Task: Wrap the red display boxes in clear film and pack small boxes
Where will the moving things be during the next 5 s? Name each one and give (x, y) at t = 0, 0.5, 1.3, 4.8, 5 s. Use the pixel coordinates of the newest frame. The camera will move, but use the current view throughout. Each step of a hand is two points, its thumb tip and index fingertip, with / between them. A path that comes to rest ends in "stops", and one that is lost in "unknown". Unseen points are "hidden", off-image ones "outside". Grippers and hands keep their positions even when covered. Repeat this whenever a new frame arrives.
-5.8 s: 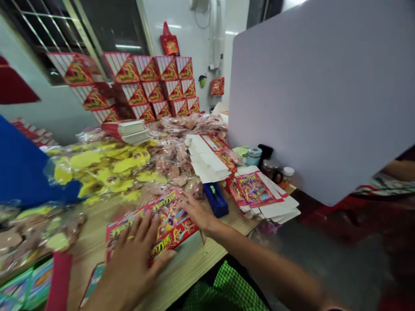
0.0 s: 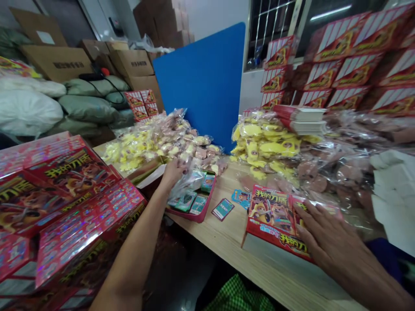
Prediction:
clear plastic film bag: (185, 186) (234, 152) (236, 160) hidden outside
left hand: (188, 161)/(186, 164) (228, 132)/(222, 139) (245, 142)/(239, 148) unknown
right hand: (303, 231)/(290, 212) (236, 166)/(236, 149) (252, 162)/(254, 149) unknown

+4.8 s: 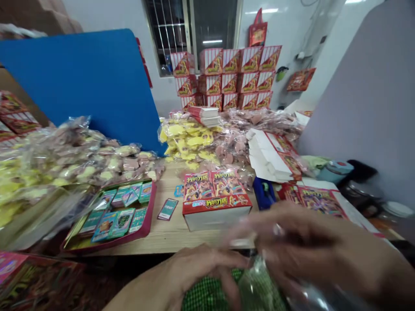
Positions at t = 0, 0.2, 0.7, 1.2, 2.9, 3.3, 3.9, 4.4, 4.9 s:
clear plastic film bag: hidden (233, 260) (240, 238) (239, 234) (282, 233) (250, 223) (247, 240) (244, 255) (236, 254)

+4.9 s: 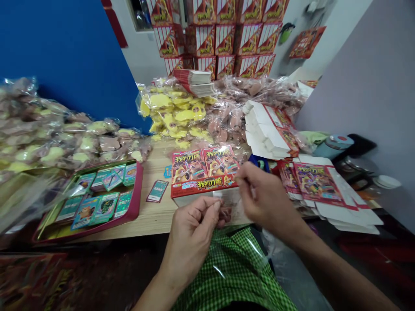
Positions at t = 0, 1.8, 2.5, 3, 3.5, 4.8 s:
clear plastic film bag: (232, 242) (199, 175) (219, 225) (224, 223) (220, 238) (225, 221)
left hand: (224, 202)/(228, 208) (192, 172)/(196, 185) (219, 195)/(226, 195) (213, 198)/(217, 201) (217, 202)/(220, 197) (211, 201)/(215, 203)
right hand: (242, 183)/(238, 191) (215, 175)/(207, 171) (225, 195)/(217, 203) (231, 186)/(229, 194) (221, 198)/(213, 208) (239, 183)/(239, 191)

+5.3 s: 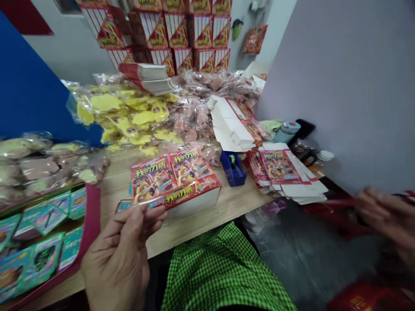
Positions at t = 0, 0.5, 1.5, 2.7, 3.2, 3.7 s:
clear plastic film bag: (178, 233) (210, 263) (180, 229) (184, 253) (134, 127) (155, 146)
left hand: (141, 205)/(145, 209) (134, 241)/(126, 237) (123, 218)/(124, 208) (115, 230)/(119, 232) unknown
right hand: (360, 188)/(366, 197) (295, 213)/(295, 224) (213, 177)/(211, 182) (222, 182)/(231, 187) (157, 138)/(165, 143) (191, 147)/(203, 145)

